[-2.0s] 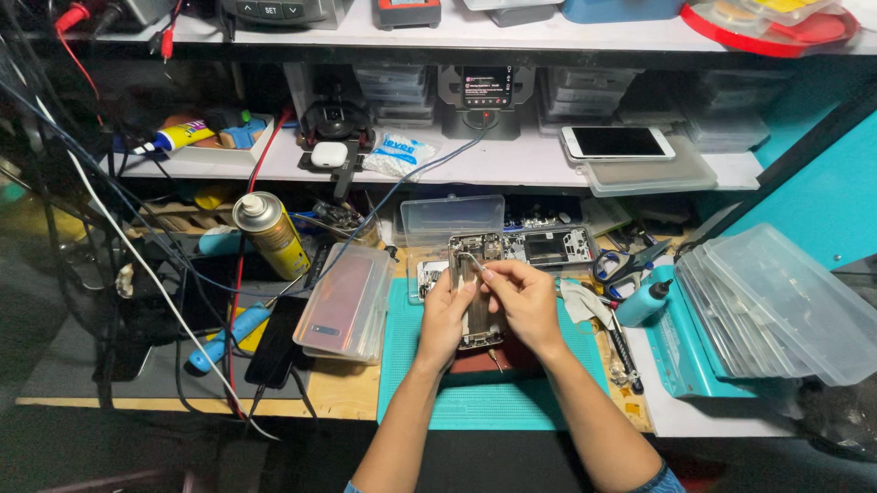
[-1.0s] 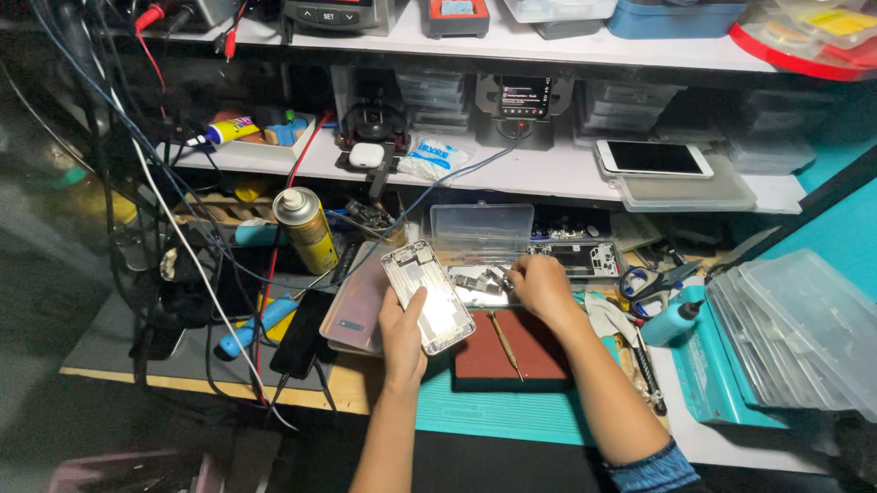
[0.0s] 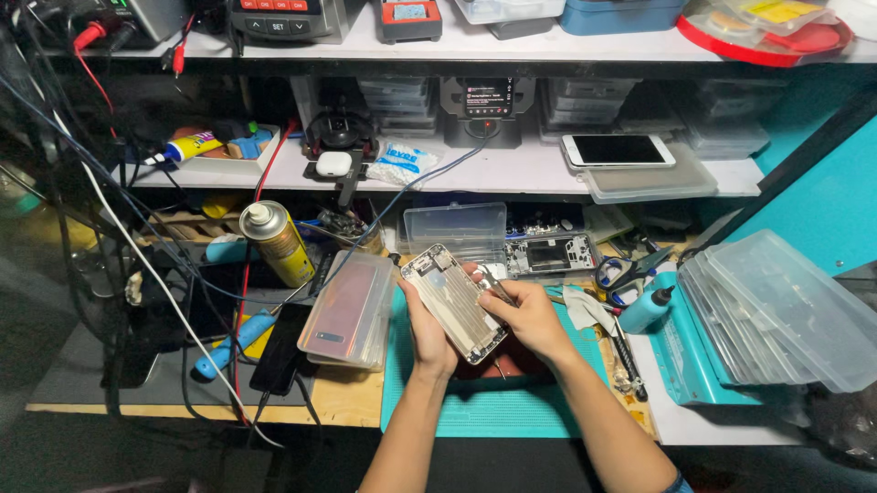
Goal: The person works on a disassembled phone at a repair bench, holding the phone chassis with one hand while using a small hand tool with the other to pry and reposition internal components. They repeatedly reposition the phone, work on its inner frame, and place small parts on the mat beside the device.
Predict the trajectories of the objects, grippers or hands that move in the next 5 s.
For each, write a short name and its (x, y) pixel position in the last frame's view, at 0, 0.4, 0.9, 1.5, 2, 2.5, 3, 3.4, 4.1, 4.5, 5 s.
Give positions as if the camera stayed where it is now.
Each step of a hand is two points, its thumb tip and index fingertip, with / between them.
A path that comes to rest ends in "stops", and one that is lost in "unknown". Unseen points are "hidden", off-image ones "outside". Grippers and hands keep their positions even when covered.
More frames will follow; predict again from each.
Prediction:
metal phone chassis: (455, 303) (452, 304) (482, 307) (482, 311) (477, 306) (477, 309) (477, 310) (479, 311) (473, 306) stops
silver tweezers: (499, 288) (523, 269) (532, 268) (516, 279) (514, 290) (496, 293) (493, 290) (495, 287) (511, 294) stops
left hand: (396, 280)/(460, 260) (398, 275)/(457, 256) (439, 267)/(498, 261) (439, 274)/(496, 273) (429, 268)/(483, 258) (437, 271)/(498, 277) (435, 274)/(488, 271) (438, 273)/(491, 272) (429, 270)/(485, 267) (432, 274)/(481, 263) (425, 269)/(483, 265)
right hand: (482, 299)/(481, 305) (514, 274)/(508, 262) (529, 271)/(529, 260) (508, 282)/(511, 269) (505, 293)/(508, 279) (494, 294)/(496, 284) (494, 294)/(494, 281) (495, 290)/(497, 280) stops

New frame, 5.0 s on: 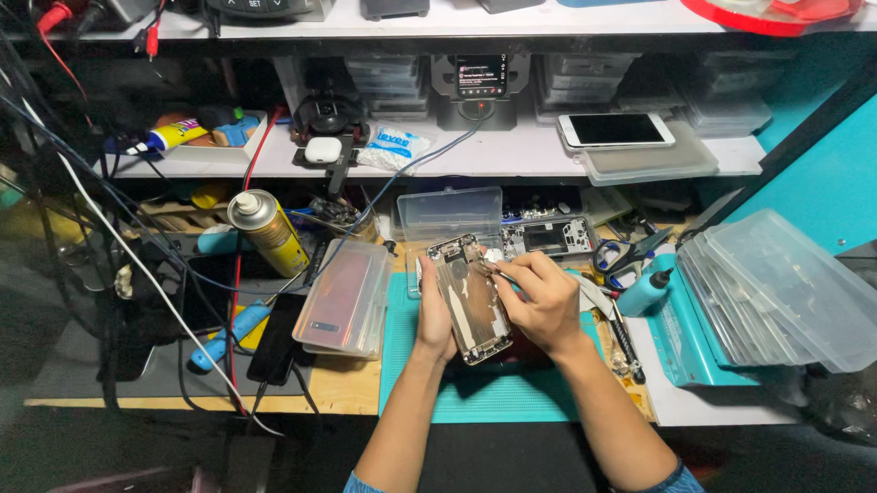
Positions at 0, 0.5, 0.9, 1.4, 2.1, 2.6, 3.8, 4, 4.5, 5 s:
left hand: (421, 256)/(480, 251) (428, 261)/(485, 259) (432, 262)/(486, 264) (434, 261)/(490, 261) (430, 264)/(483, 269) (429, 261)/(486, 262) stops

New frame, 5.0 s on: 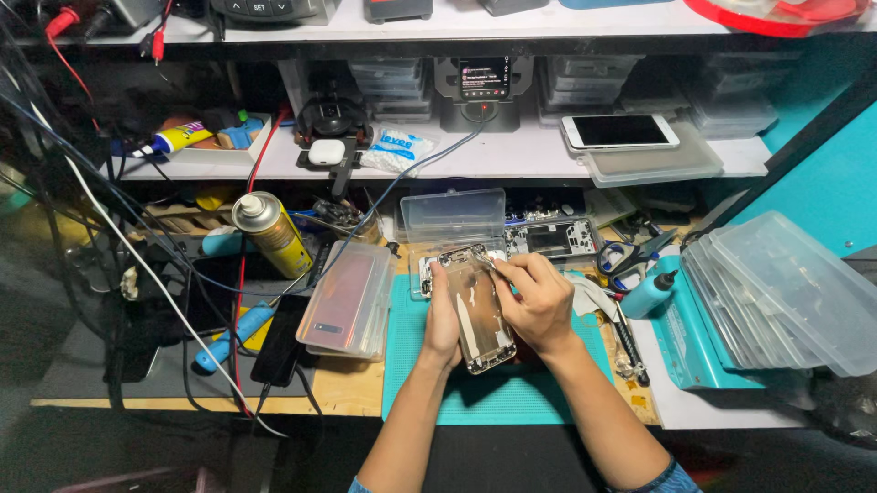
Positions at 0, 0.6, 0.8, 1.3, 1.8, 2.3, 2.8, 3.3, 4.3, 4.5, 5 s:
metal phone chassis: (478, 308) (450, 295) (429, 291) (423, 303) (451, 282) (433, 291) (421, 301) (426, 294) (481, 284) (480, 288) (483, 295)
silver tweezers: (499, 274) (526, 255) (532, 258) (486, 275) (509, 279) (521, 275) (506, 295) (491, 294) (517, 328) stops
brass precision screwdriver: hidden (489, 340) (489, 340) (489, 340) (489, 340) (489, 340) (489, 340) (504, 313) (538, 256) (536, 264) (494, 286)
left hand: (433, 265)/(486, 263) (396, 258)/(458, 249) (375, 259)/(435, 245) (365, 272)/(422, 252) (404, 262)/(461, 241) (422, 273)/(457, 266) (423, 297)/(432, 275) (432, 299)/(421, 274) (457, 285)/(467, 263) (463, 294)/(463, 260) (467, 292)/(468, 262)
right hand: (497, 273)/(497, 262) (521, 257)/(526, 248) (528, 262)/(534, 257) (474, 282)/(479, 291) (495, 291)/(491, 292) (515, 279)/(519, 280) (495, 302)/(512, 291) (488, 303)/(500, 309) (544, 270)/(534, 256) (540, 278)/(539, 256) (497, 293)/(499, 279)

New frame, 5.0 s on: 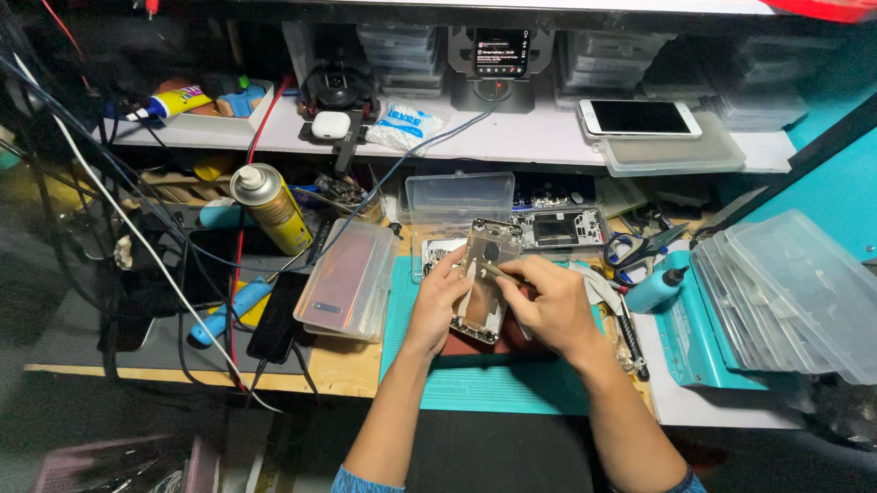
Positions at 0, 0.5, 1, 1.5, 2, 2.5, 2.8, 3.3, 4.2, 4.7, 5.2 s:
metal phone chassis: (485, 281) (486, 288) (486, 289) (486, 290) (492, 291) (491, 285) (491, 281) (500, 279) (491, 280) (484, 275) (458, 270)
brass precision screwdriver: (503, 275) (483, 280) (483, 280) (482, 280) (482, 282) (483, 273) (487, 268) (498, 265) (485, 268) (478, 266) (502, 261)
left hand: (469, 277)/(471, 246) (470, 281)/(471, 250) (471, 282)/(470, 252) (469, 283)/(467, 251) (475, 289)/(459, 246) (474, 279)/(455, 233) (473, 274)/(455, 230) (482, 272)/(466, 226) (470, 274)/(452, 228) (465, 270)/(443, 225) (439, 268)/(413, 226)
right hand: (500, 280)/(504, 266) (493, 289)/(493, 278) (494, 287)/(495, 277) (493, 288)/(494, 277) (491, 286)/(492, 277) (492, 279)/(490, 270) (493, 274)/(490, 266) (501, 277)/(502, 263) (490, 275)/(488, 266) (485, 270)/(488, 263) (506, 264)/(502, 253)

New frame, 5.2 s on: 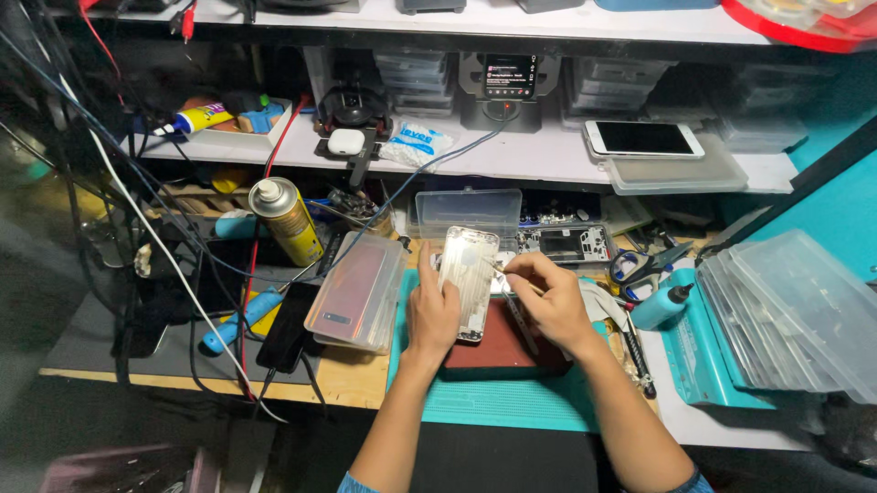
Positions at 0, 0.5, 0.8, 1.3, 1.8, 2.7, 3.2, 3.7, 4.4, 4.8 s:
metal phone chassis: (465, 283) (435, 283) (426, 288) (412, 277) (420, 272) (478, 276) (492, 282) (493, 281) (496, 287) (495, 291)
brass precision screwdriver: (510, 274) (507, 264) (520, 251) (509, 242) (522, 222) (500, 264) (491, 285) stops
left hand: (446, 281)/(422, 239) (418, 285)/(398, 258) (408, 293)/(411, 273) (399, 289)/(401, 269) (413, 287)/(408, 264) (455, 278)/(464, 265) (468, 276)/(478, 264) (468, 277)/(477, 263) (469, 281)/(480, 270) (468, 286)/(471, 274)
right hand: (513, 279)/(509, 268) (496, 265)/(489, 238) (499, 244)/(493, 237) (497, 238)/(497, 248) (503, 222)/(504, 228) (515, 272)/(511, 261) (497, 293)/(502, 285) stops

